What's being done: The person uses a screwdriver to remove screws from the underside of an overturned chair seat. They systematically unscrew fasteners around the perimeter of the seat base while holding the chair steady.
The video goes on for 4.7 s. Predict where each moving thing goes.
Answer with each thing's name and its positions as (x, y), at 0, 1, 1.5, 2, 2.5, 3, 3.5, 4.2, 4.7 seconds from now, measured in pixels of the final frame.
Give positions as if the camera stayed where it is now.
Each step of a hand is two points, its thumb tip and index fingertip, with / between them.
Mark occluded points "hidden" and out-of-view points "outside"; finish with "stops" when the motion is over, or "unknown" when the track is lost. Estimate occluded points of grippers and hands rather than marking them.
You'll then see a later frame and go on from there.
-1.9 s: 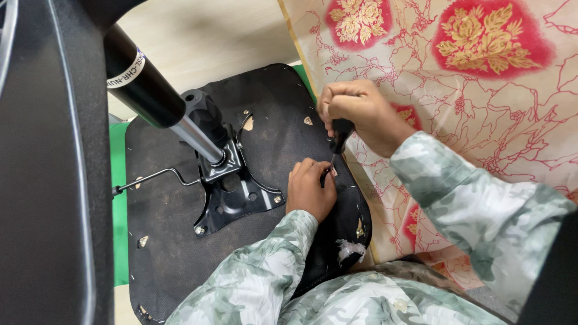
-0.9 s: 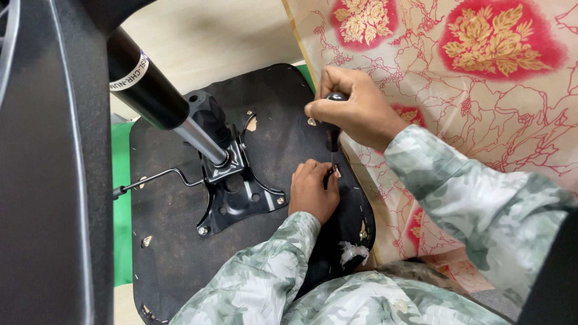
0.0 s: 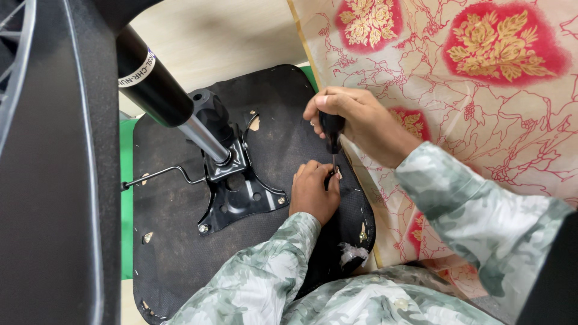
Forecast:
black-handled screwdriver: (332, 134) (339, 128) (329, 131) (344, 131) (329, 133) (342, 130) (332, 134) (340, 130) (344, 133)
right hand: (322, 99)/(312, 118) (313, 93)/(309, 111) (317, 82)/(310, 104) (316, 105)/(329, 107) (317, 86)/(308, 113) (321, 96)/(327, 101) (302, 84)/(313, 118) (322, 101)/(331, 105) (317, 90)/(328, 118)

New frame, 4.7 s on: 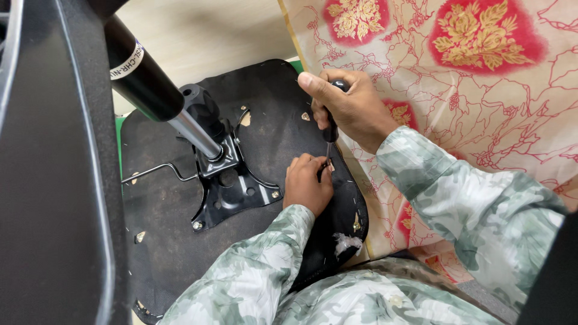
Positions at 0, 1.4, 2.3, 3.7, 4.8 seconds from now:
black-handled screwdriver: (332, 123) (317, 130) (332, 119) (321, 119) (321, 122)
right hand: (303, 81)/(316, 108) (278, 90)/(296, 121) (315, 85)/(313, 87) (290, 74)/(298, 102) (297, 93)/(297, 91)

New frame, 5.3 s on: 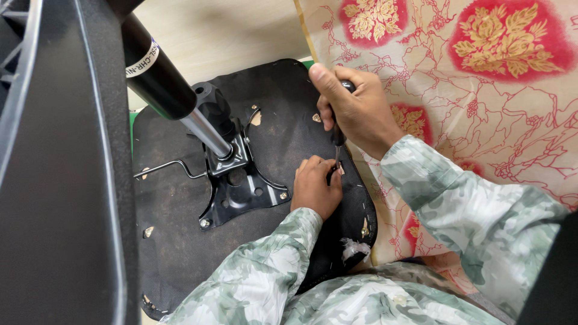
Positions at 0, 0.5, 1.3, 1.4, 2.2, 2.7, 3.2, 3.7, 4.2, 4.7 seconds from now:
right hand: (318, 72)/(324, 104) (313, 104)/(316, 118) (317, 74)/(321, 111) (320, 89)/(322, 116) (325, 81)/(311, 85) (322, 90)/(318, 111) (307, 91)/(312, 96) (304, 74)/(316, 107) (306, 119)/(325, 117) (316, 99)/(311, 106)

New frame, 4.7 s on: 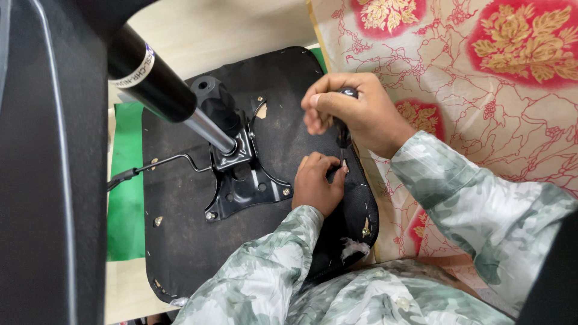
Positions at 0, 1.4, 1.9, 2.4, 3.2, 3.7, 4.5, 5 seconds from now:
black-handled screwdriver: (343, 128) (343, 122) (331, 134) (346, 117) (345, 127) (345, 121) (336, 121) (343, 122)
right hand: (317, 101)/(312, 108) (315, 87)/(323, 100) (309, 108)/(311, 124) (321, 81)/(321, 98) (318, 103)/(336, 111) (316, 78)/(329, 118) (300, 83)/(318, 114) (323, 110)/(333, 104)

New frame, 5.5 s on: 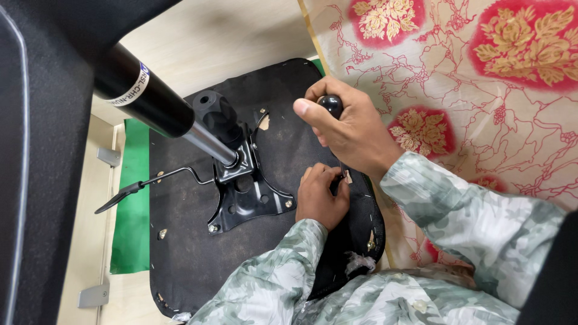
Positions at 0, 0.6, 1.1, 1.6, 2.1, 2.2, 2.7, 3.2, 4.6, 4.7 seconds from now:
black-handled screwdriver: (336, 131) (347, 137) (338, 144) (340, 142) (337, 146) (337, 145) (343, 148) (346, 139) (337, 144) (341, 143)
right hand: (304, 105)/(306, 113) (320, 108)/(333, 107) (296, 119)/(297, 123) (303, 115)/(305, 118) (295, 127)/(300, 131) (296, 129)/(300, 131) (335, 126)/(307, 134) (333, 107)/(334, 133) (324, 123)/(322, 123) (320, 122)/(338, 115)

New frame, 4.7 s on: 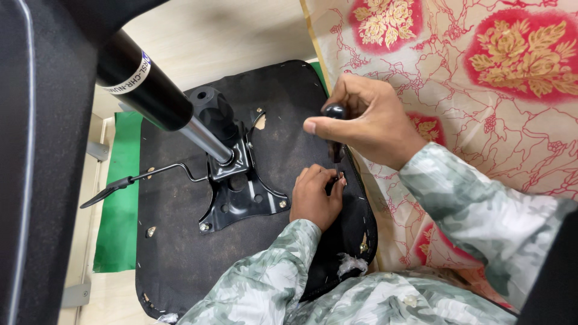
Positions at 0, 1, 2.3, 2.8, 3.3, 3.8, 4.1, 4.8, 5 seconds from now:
right hand: (315, 121)/(333, 116) (328, 116)/(331, 122) (325, 111)/(318, 125) (326, 126)/(332, 135) (311, 92)/(317, 117) (314, 132)/(292, 134) (315, 116)/(298, 136) (333, 121)/(322, 127) (324, 125)/(335, 123)

